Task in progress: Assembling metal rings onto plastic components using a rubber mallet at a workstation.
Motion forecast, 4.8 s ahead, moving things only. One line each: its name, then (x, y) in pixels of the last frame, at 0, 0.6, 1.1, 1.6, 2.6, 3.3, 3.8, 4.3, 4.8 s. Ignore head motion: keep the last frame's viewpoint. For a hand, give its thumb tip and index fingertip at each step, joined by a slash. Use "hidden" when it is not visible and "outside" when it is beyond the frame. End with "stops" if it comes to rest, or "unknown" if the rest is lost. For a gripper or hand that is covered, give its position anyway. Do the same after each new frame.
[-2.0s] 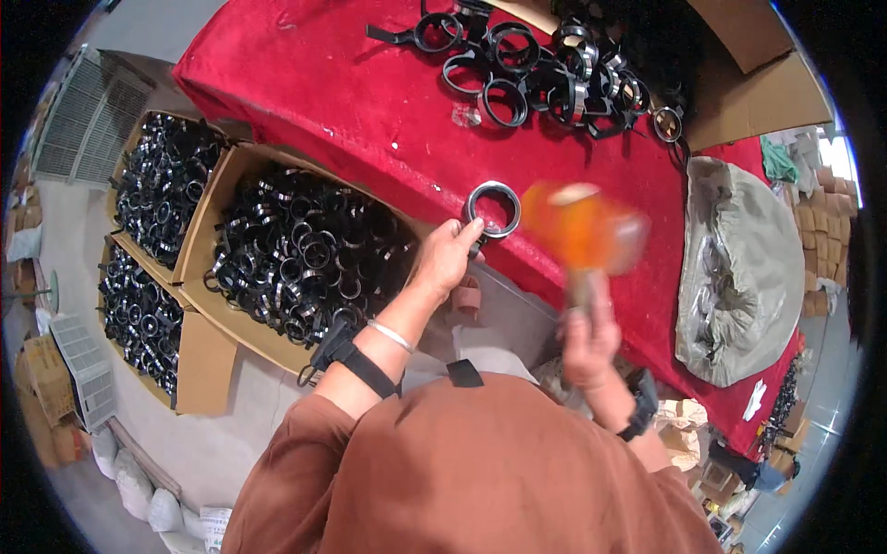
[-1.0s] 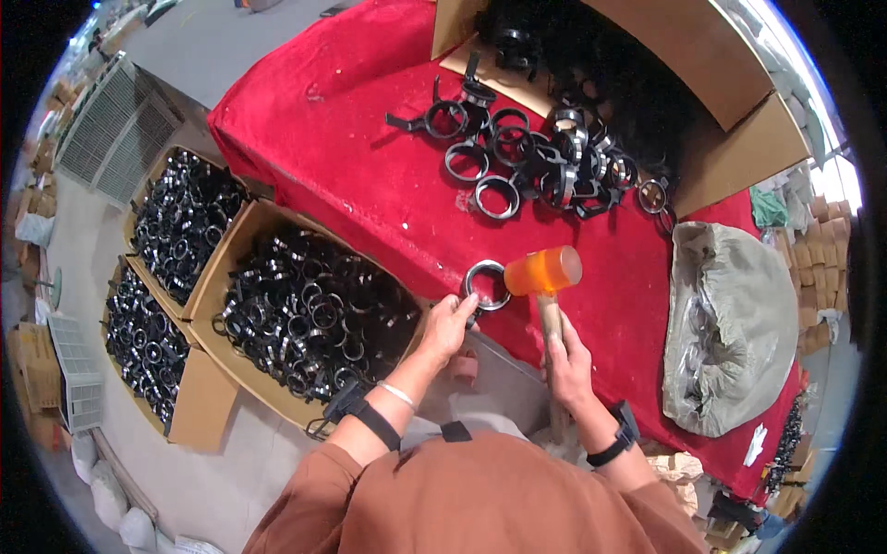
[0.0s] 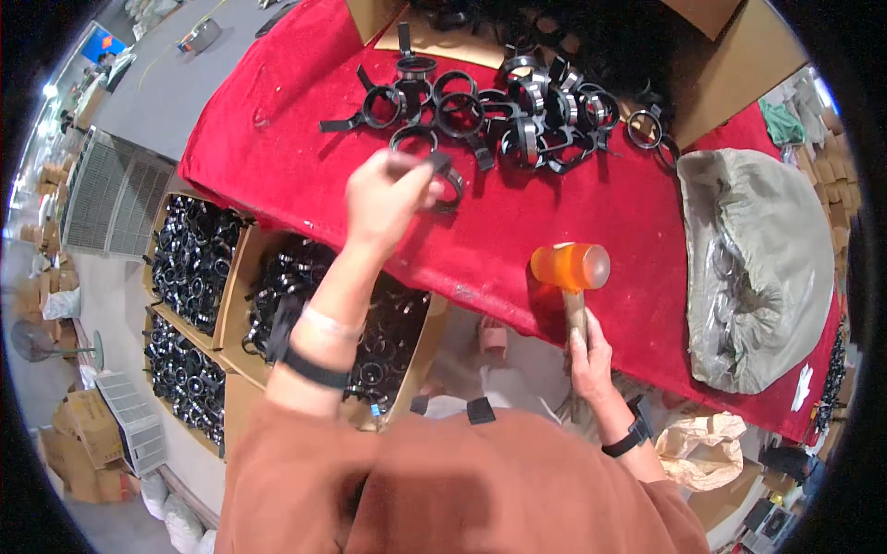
orange rubber mallet: (572, 287) (571, 284) (529, 298) (413, 226) (423, 233) (500, 305) (584, 282) (578, 285) (493, 268)
black plastic holder with metal ring: (442, 186) (428, 252) (438, 258) (438, 261) (448, 269) (445, 267) hidden hidden hidden
black plastic holder with metal ring: (459, 115) (459, 115) (459, 115) (459, 115) (459, 115) (459, 115) (459, 115) (467, 149) (444, 264)
left hand: (427, 169)/(423, 172) (420, 274)/(423, 294) (433, 276)/(433, 295) (433, 278)/(436, 291) (428, 270)/(436, 288) (430, 276)/(435, 299) (349, 290)/(328, 274) (451, 181)/(452, 182) (426, 324)/(430, 316)
right hand: (575, 333)/(581, 308) (566, 332)/(577, 307) (531, 358)/(543, 318) (450, 295)/(443, 243) (459, 271)/(459, 230) (516, 354)/(520, 316) (586, 326)/(593, 297) (583, 330)/(588, 302) (515, 325)/(520, 289)

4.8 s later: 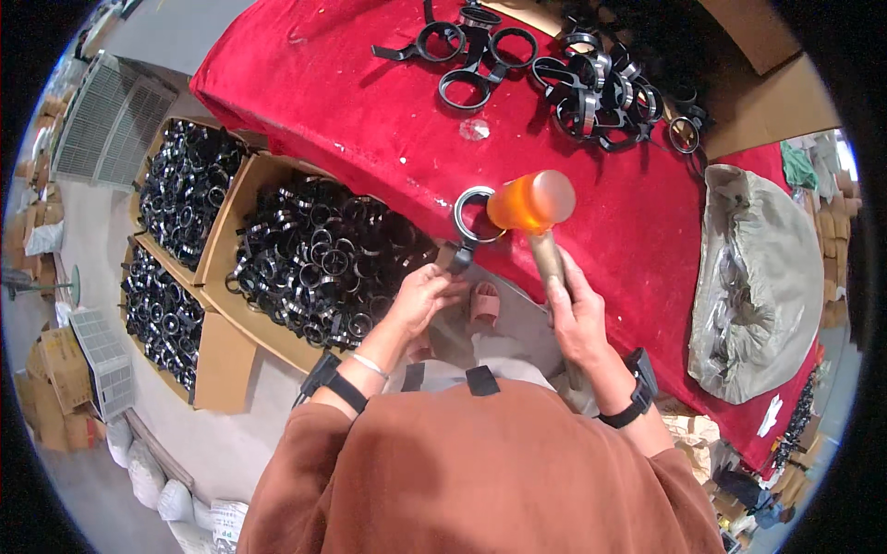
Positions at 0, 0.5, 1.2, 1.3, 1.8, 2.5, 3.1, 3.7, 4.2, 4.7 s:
orange rubber mallet: (538, 226) (590, 236) (488, 188) (484, 163) (542, 180) (547, 259) (606, 256) (607, 252) (532, 238) (535, 276)
black plastic holder with metal ring: (463, 90) (463, 90) (463, 90) (463, 90) (463, 90) (463, 90) (471, 97) (490, 171) (477, 211) (484, 208)
left hand: (448, 275)/(452, 268) (465, 224)/(471, 243) (475, 227)/(477, 246) (475, 227)/(478, 246) (471, 225)/(476, 243) (467, 227)/(470, 245) (485, 47)/(456, 48) (441, 216)/(433, 203) (464, 237)/(450, 252) (465, 217)/(467, 238)
right hand: (552, 286)/(560, 252) (580, 309)/(602, 261) (531, 236)/(536, 188) (526, 208)/(526, 169) (566, 242)/(572, 200) (566, 309)/(573, 268) (608, 300)/(616, 273) (606, 299)/(612, 274) (547, 291)/(557, 254) (551, 327)/(564, 284)

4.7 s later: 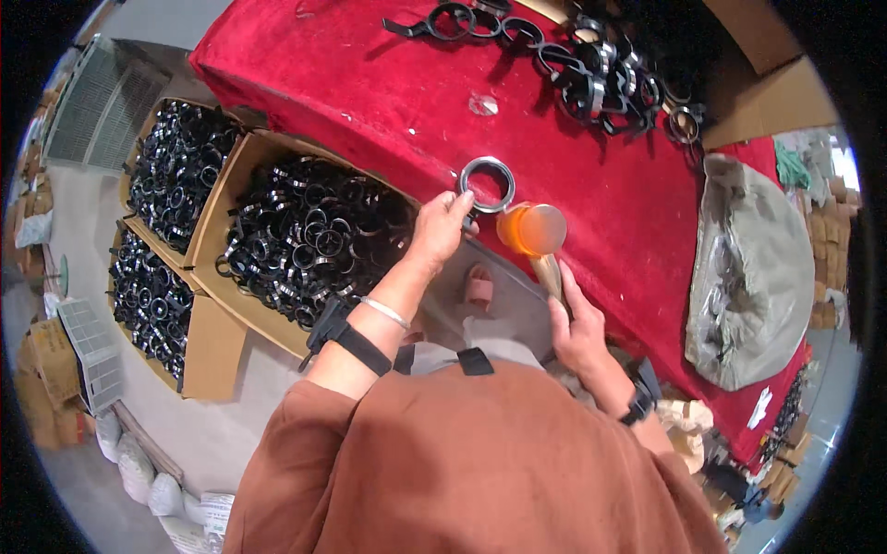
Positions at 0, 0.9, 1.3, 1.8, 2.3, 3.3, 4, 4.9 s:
orange rubber mallet: (539, 249) (497, 167) (556, 175) (560, 218) (591, 233) (613, 219) (595, 238) (582, 75)
black plastic holder with metal ring: (486, 184) (493, 201) (494, 190) (483, 192) (433, 204) hidden hidden hidden
black plastic holder with metal ring: (450, 22) (450, 22) (450, 22) (450, 22) (450, 22) (495, 165) (494, 182) (487, 189)
left hand: (469, 192)/(469, 213) (479, 198)/(482, 216) (475, 200)/(475, 218) (467, 199)/(467, 219) (411, 220)/(419, 231) (481, 196)/(474, 187) (481, 196)/(473, 214) (474, 201)/(467, 215)
right hand: (556, 301)/(568, 258) (535, 220)/(534, 179) (573, 224)/(575, 191) (568, 282)/(579, 236) (595, 283)/(603, 247) (611, 265)/(618, 241) (575, 297)/(603, 256) (587, 165)/(601, 115)

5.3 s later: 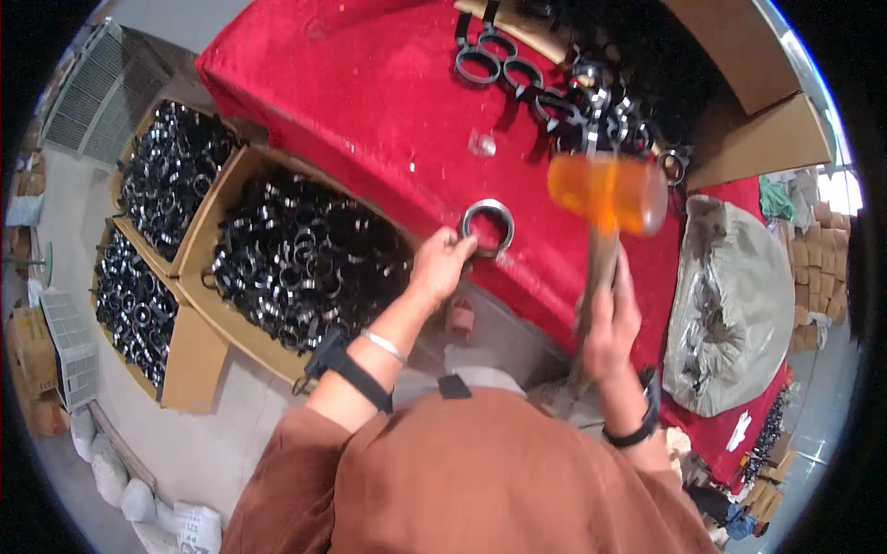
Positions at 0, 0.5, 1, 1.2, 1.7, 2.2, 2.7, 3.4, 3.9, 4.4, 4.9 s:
orange rubber mallet: (604, 222) (593, 273) (583, 278) (586, 276) (518, 231) (561, 239) (578, 207) (518, 194) (500, 177) (562, 179) (560, 271)
black plastic holder with metal ring: (486, 227) (363, 253) hidden hidden hidden hidden hidden hidden hidden hidden hidden
black plastic holder with metal ring: (521, 76) (521, 76) (523, 74) (524, 107) (460, 210) (469, 213) (472, 215) (475, 217) stops
left hand: (474, 239)/(464, 252) (348, 273)/(337, 268) (534, 99)/(530, 93) (489, 114)/(488, 115) (424, 260)/(434, 252) (456, 222)/(453, 242) (456, 219)/(454, 240) (460, 223)/(460, 242) (465, 222)/(462, 238) (461, 227)/(458, 244) (467, 222)/(463, 241)
right hand: (600, 289)/(610, 246) (590, 318)/(601, 291) (581, 321)/(591, 293) (584, 320)/(592, 295) (533, 286)/(539, 252) (557, 307)/(573, 268) (573, 291)/(587, 239) (552, 235)/(563, 190) (530, 218)/(533, 190) (569, 240)/(571, 207) (546, 328)/(572, 287)

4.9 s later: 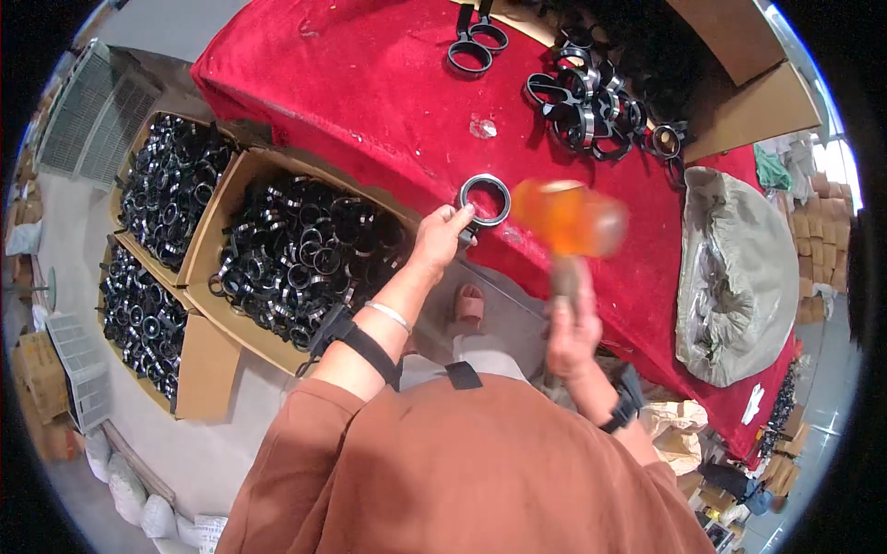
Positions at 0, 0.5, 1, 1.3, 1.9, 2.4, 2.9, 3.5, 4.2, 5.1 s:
orange rubber mallet: (567, 245) (606, 234) (595, 240) (597, 239) (596, 227) (574, 240) (536, 248) (499, 132) (460, 183) (537, 248)
black plastic holder with metal ring: (484, 199) (364, 246) hidden hidden hidden hidden hidden hidden hidden hidden
black plastic holder with metal ring: (468, 57) (468, 57) (468, 63) (493, 85) (480, 207) (469, 191) (480, 198) stops
left hand: (470, 206)/(468, 225) (344, 256)/(335, 249) (449, 51)/(469, 36) (462, 95)/(466, 70) (470, 230)/(464, 242) (459, 208)/(456, 225) (466, 210)/(459, 231) (464, 209)/(457, 229) (464, 217)/(457, 232) (465, 218)/(457, 236)
right hand: (558, 302)/(580, 260) (604, 280)/(614, 254) (590, 283)/(597, 266) (594, 277)/(600, 260) (589, 269)/(595, 257) (574, 289)/(589, 259) (543, 307)/(559, 267) (530, 179)/(533, 142) (502, 226)/(499, 191) (545, 300)/(555, 265)

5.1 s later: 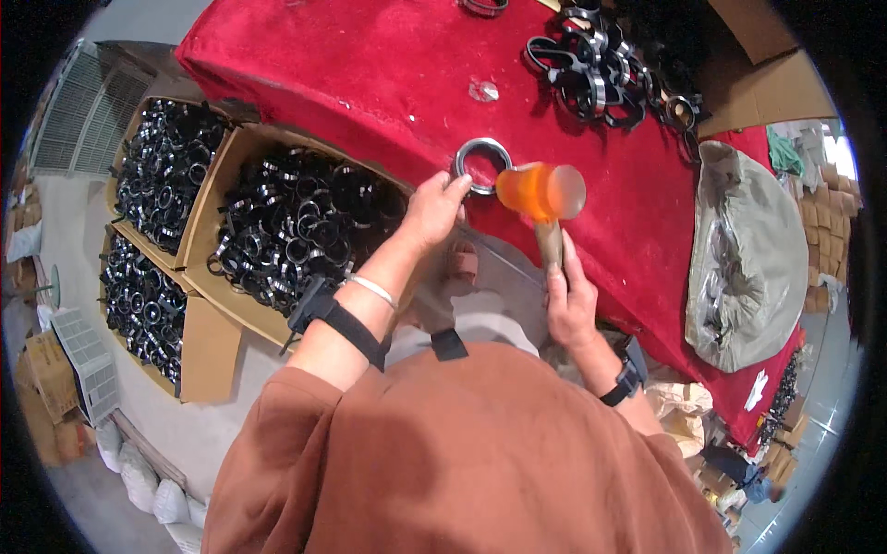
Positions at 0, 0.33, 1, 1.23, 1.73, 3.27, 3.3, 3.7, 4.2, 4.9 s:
orange rubber mallet: (545, 216) (531, 206) (586, 197) (587, 199) (530, 134) (472, 118) (470, 113) (526, 130) (514, 112) (628, 217)
black plastic holder with metal ring: (484, 4) (484, 4) (484, 4) (483, 28) (502, 203) (481, 159) (479, 158) (476, 162) (469, 158) (337, 212)
left hand: (466, 183)/(458, 203) (449, 187)/(446, 204) (463, 30)/(466, 5) (476, 57)/(475, 46) (477, 205)/(492, 206) (466, 166)/(466, 183) (468, 166)/(467, 183) (461, 164)/(461, 183) (455, 165)/(453, 183) (328, 200)/(314, 195)
right hand: (552, 272)/(564, 234) (549, 264)/(556, 224) (591, 243)/(594, 218) (581, 242)/(589, 232) (511, 214)/(523, 190) (511, 166)/(515, 123) (507, 160)/(511, 120) (553, 178)/(558, 138) (541, 187)/(547, 141) (621, 265)/(631, 240)

